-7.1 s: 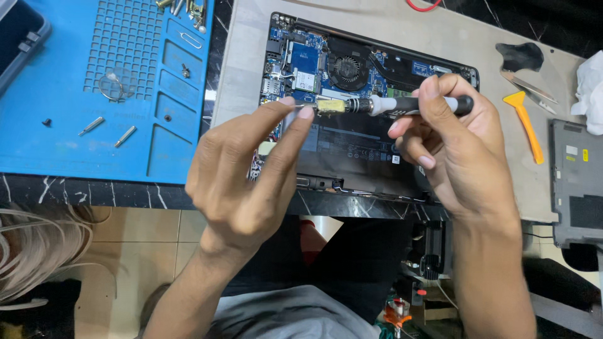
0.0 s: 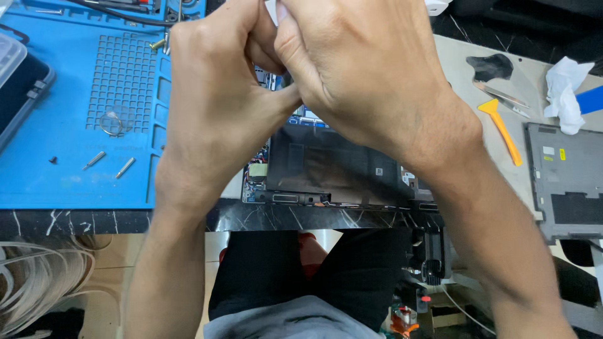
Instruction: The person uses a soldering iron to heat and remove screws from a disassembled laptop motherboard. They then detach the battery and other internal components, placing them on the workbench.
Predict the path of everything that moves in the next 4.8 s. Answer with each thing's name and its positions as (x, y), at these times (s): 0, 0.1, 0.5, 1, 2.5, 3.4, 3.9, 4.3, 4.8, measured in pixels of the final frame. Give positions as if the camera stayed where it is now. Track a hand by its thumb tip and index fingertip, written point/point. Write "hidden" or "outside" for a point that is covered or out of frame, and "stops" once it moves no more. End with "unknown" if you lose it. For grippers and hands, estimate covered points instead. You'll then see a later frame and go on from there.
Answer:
grey and black precision screwdriver: hidden hidden (325, 80) (402, 109) (441, 149) (466, 138) (452, 144) (458, 130) (424, 120)
left hand: (293, 74)/(278, 68) (293, 73)/(267, 63) (236, 96)/(230, 103) (288, 140)/(284, 122) (356, 151)/(360, 144) (379, 201)/(349, 134) (401, 216)/(342, 130) (406, 213)/(342, 130) (403, 215)/(345, 124)

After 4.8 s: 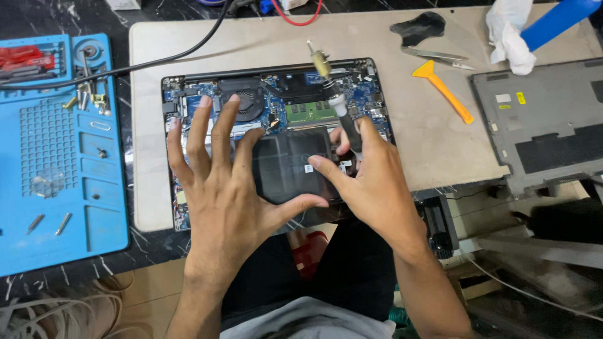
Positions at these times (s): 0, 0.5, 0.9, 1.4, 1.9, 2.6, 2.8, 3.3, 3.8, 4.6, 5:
grey and black precision screwdriver: (339, 105) (355, 112) (348, 125) (354, 125) (371, 113) outside outside outside outside outside (506, 25)
black laptop battery: (275, 169) (268, 170) (270, 165) (275, 162) (268, 159) (452, 153) (527, 166) (537, 124) (545, 126) (544, 115) (549, 120)
left hand: (330, 206)/(254, 131) (263, 219)/(186, 162) (264, 218)/(181, 161) (237, 209)/(189, 162) (200, 205)/(177, 162) (425, 194)/(422, 139) (521, 205)/(508, 146) (534, 156)/(504, 122) outside/(577, 145) (478, 233)/(482, 195) (438, 135)/(462, 83)
right hand: (314, 160)/(347, 155) (314, 178)/(360, 170) (312, 198)/(351, 170) (315, 192)/(357, 163) (320, 186)/(373, 172) (537, 190)/(599, 214) outside (602, 116)/outside (590, 123)/outside (554, 123)/(564, 147) (487, 62)/(517, 55)

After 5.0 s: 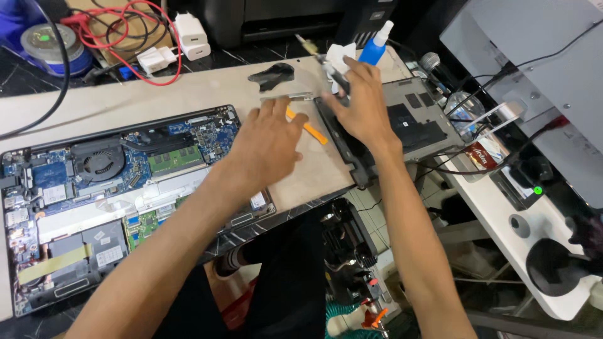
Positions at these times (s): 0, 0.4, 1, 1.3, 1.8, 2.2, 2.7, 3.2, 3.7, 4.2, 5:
grey and black precision screwdriver: (328, 69) (316, 44) (317, 72) (349, 56) (334, 51) (320, 56) (145, 128) (73, 222) (57, 200) (48, 198) (44, 241)
orange plastic scraper: (306, 126) (301, 115) (286, 85) (285, 82) (254, 83) (289, 81) (277, 83) stops
metal tweezers: (290, 96) (290, 96) (289, 75) (286, 74) (246, 74) (252, 75) (260, 75) stops
crumpled white tissue: (338, 59) (322, 56) (307, 54) (307, 59) stops
blue spray bottle: (374, 49) (374, 49) (374, 49) (374, 49) (363, 40) (363, 59) stops
left hand: (302, 158)/(306, 115) (297, 114)/(289, 104) (279, 87)/(269, 77) (271, 83)/(281, 65) (304, 105)/(300, 81) (290, 100)/(285, 61) (110, 117)/(137, 108) (23, 258)/(15, 245) outside outside outside
right hand: (325, 96)/(343, 89) (331, 72)/(324, 66) (335, 80)/(337, 72) (365, 74)/(368, 84) (351, 70)/(345, 52) (324, 71)/(331, 82) (169, 128)/(206, 154) (87, 205)/(119, 162) (59, 202)/(74, 166) (24, 219)/(20, 200) (44, 263)/(58, 251)

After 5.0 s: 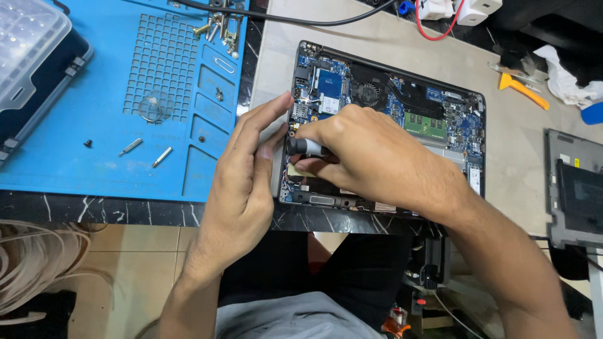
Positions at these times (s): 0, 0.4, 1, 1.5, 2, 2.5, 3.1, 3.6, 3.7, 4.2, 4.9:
grey and black precision screwdriver: (311, 147) (301, 148) (302, 173) (302, 176) (307, 171) (294, 173) (340, 170) (366, 164) (376, 158) (406, 163) (457, 171)
left hand: (267, 143)/(287, 98) (273, 143)/(292, 99) (276, 153)/(300, 98) (282, 150)/(307, 98) (278, 154)/(304, 98) (274, 160)/(304, 96) (276, 156)/(303, 94) (297, 153)/(304, 80) (316, 123)/(306, 62) outside (432, 56)/(438, 50)
right hand: (302, 166)/(317, 162) (292, 171)/(311, 158) (312, 180)/(314, 164) (317, 179)/(319, 173) (311, 173)/(307, 168) (325, 165)/(307, 163) (363, 169)/(326, 164) (355, 175)/(335, 162) (353, 169)/(348, 166) (397, 193)/(399, 167) (412, 202)/(405, 188)

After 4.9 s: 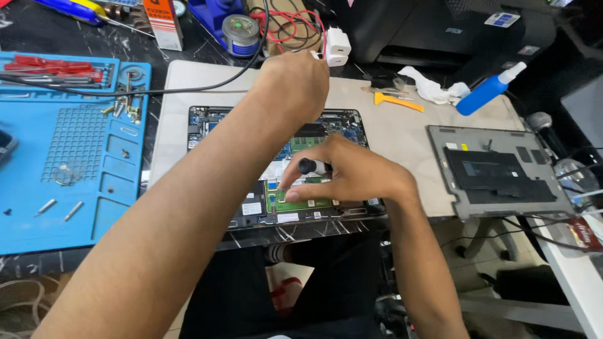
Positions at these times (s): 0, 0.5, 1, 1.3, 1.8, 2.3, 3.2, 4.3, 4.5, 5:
grey and black precision screwdriver: (318, 168) (332, 133) (247, 125) (249, 124) (232, 126) (241, 131) (210, 140) (245, 125) (263, 129) (242, 190)
left hand: (305, 92)/(313, 87) (285, 177)/(297, 152) (216, 156)/(212, 133) (154, 168)/(165, 135) (170, 197)/(168, 140) (190, 185)/(168, 137) (200, 193)/(173, 139) (188, 190)/(188, 184) (185, 190)/(191, 187) (182, 189)/(189, 186)
right hand: (286, 200)/(285, 192) (330, 137)/(316, 151) (254, 111)/(267, 82) (255, 114)/(276, 104) (234, 112)/(253, 95) (243, 120)/(263, 105) (196, 166)/(209, 134) (250, 121)/(245, 80) (243, 129)/(242, 100) (212, 198)/(214, 197)

